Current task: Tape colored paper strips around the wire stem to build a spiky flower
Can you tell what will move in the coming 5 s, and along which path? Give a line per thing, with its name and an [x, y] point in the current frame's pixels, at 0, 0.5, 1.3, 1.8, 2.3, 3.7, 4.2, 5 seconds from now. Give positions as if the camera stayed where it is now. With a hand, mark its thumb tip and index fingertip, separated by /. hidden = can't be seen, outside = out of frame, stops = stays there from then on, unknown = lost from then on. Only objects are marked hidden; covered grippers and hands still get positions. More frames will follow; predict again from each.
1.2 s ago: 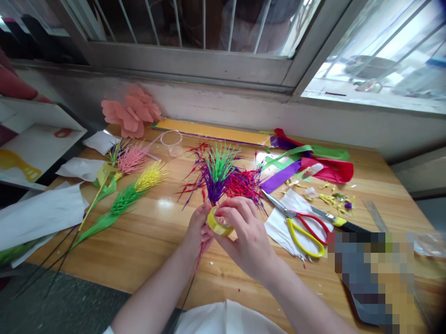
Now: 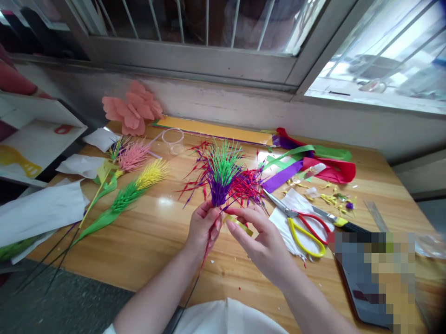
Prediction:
green and purple spiky flower on wire stem: [219, 192] [220, 193] [218, 192] [228, 195] [233, 196] [233, 196] stops
left hand: [217, 208]/[219, 209] [218, 208]/[218, 206] [217, 205]/[217, 207] [226, 210]/[222, 209] [231, 212]/[226, 208] [231, 209]/[224, 211] [224, 203]/[222, 216] [229, 209]/[224, 215]
right hand: [229, 222]/[224, 213] [228, 219]/[223, 212] [231, 213]/[225, 209] [233, 206]/[231, 211] [239, 208]/[236, 212] [239, 207]/[237, 212] [237, 214]/[234, 208] [236, 222]/[234, 214]

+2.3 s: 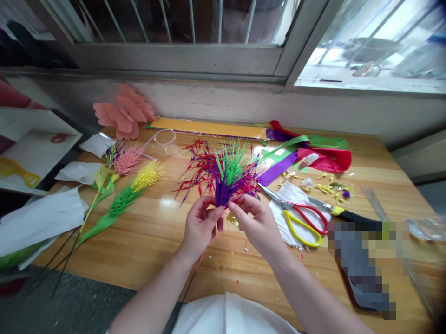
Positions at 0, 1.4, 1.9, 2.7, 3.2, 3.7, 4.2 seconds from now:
left hand: [221, 208]/[218, 204] [221, 205]/[216, 207] [214, 199]/[214, 212] [218, 205]/[216, 211] [217, 206]/[212, 208] [212, 206]/[212, 213] [215, 207]/[212, 215]
right hand: [228, 203]/[227, 207] [227, 202]/[227, 208] [226, 209]/[224, 204] [225, 217]/[224, 209] [224, 221]/[226, 210] [226, 220]/[232, 212] [223, 223]/[222, 214]

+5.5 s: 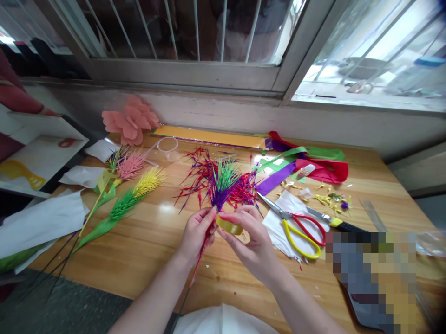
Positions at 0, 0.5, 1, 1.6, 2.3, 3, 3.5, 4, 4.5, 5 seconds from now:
green and purple spiky flower on wire stem: [219, 197] [214, 190] [211, 185] [210, 189] [212, 190] [213, 191] [216, 192] stops
yellowish tape roll: [229, 225] [203, 211] [187, 202] [193, 203] [195, 203] [197, 203] [199, 205] [199, 206] [197, 203] [203, 209]
twisted purple paper strip: hidden hidden hidden hidden [250, 181] [239, 194] [226, 192] [221, 194] [219, 194] hidden
right hand: [222, 231]/[219, 218] [196, 217]/[197, 216] [204, 202]/[200, 197] [238, 183]/[241, 184] [250, 184]/[252, 182] [244, 200]/[236, 192] [218, 200]/[222, 203] [215, 198]/[220, 202] [215, 199]/[220, 204] [214, 199]/[221, 206]

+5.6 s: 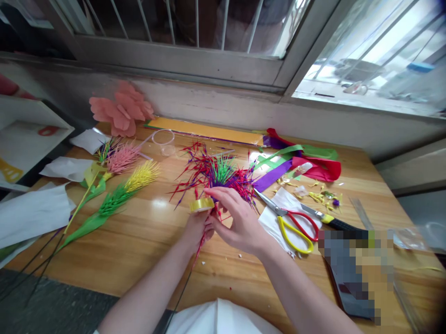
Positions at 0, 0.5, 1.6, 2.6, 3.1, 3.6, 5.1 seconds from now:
green and purple spiky flower on wire stem: [217, 185] [210, 188] [211, 188] [207, 188] [207, 188] [205, 187] [224, 196]
yellowish tape roll: [202, 204] [229, 222] [229, 224] [230, 222] [229, 223] [224, 220] [245, 232]
left hand: [215, 204]/[212, 215] [206, 200]/[205, 217] [208, 201]/[212, 210] [205, 202]/[207, 211] [206, 203]/[212, 200] [202, 200]/[204, 211] [220, 210]/[216, 211]
right hand: [215, 216]/[203, 193] [234, 228]/[228, 222] [229, 232]/[232, 227] [229, 227]/[237, 226] [231, 231]/[237, 225] [223, 227]/[229, 225] [234, 220]/[232, 210]

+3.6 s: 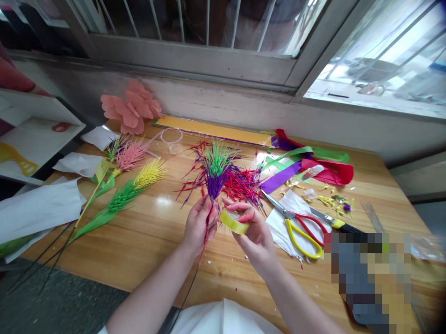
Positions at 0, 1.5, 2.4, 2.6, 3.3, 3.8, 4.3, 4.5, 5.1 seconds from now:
green and purple spiky flower on wire stem: [214, 186] [235, 196] [244, 198] [245, 199] [244, 198] [243, 198] stops
yellowish tape roll: [234, 221] [256, 233] [267, 238] [267, 239] [266, 239] [265, 239] [268, 243] [265, 243] [261, 242]
left hand: [211, 199]/[212, 210] [230, 210]/[225, 211] [240, 213]/[234, 210] [243, 215]/[234, 210] [241, 215]/[232, 211] [241, 213]/[232, 213] [240, 211]/[232, 213] [239, 211]/[230, 219] [238, 211]/[228, 216]
right hand: [234, 227]/[239, 226] [245, 220]/[242, 210] [253, 213]/[249, 215] [254, 213]/[250, 218] [252, 214]/[248, 218] [246, 221]/[244, 220] [247, 223]/[244, 220] [244, 221]/[240, 218] [241, 221]/[238, 218]

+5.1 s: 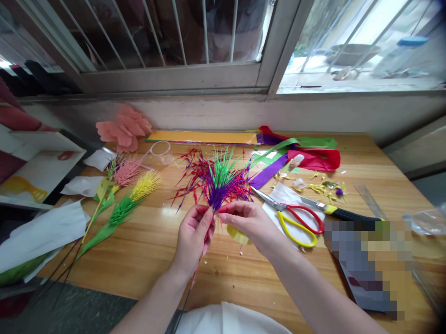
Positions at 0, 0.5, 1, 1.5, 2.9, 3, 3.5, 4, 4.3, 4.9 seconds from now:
green and purple spiky flower on wire stem: [217, 197] [215, 198] [218, 200] [218, 200] [223, 165] [224, 160] [212, 150] [210, 148] [215, 149] [215, 150]
yellowish tape roll: [238, 234] [236, 235] [233, 242] [232, 241] [240, 189] [241, 184] [220, 180] [241, 163] [237, 167] [236, 165]
left hand: [214, 208]/[210, 214] [219, 214]/[208, 214] [215, 213]/[214, 223] [215, 213]/[213, 224] [222, 174]/[222, 189] [224, 170]/[224, 184] [214, 160]/[217, 168] [213, 161]/[216, 170] [213, 161]/[217, 177] [215, 160]/[215, 175]
right hand: [217, 216]/[218, 214] [218, 216]/[218, 213] [215, 223]/[223, 214] [218, 225]/[221, 219] [238, 160]/[242, 177] [240, 156]/[244, 177] [211, 194]/[225, 182] [241, 164]/[245, 162] [237, 164]/[242, 162] [233, 164]/[240, 160]

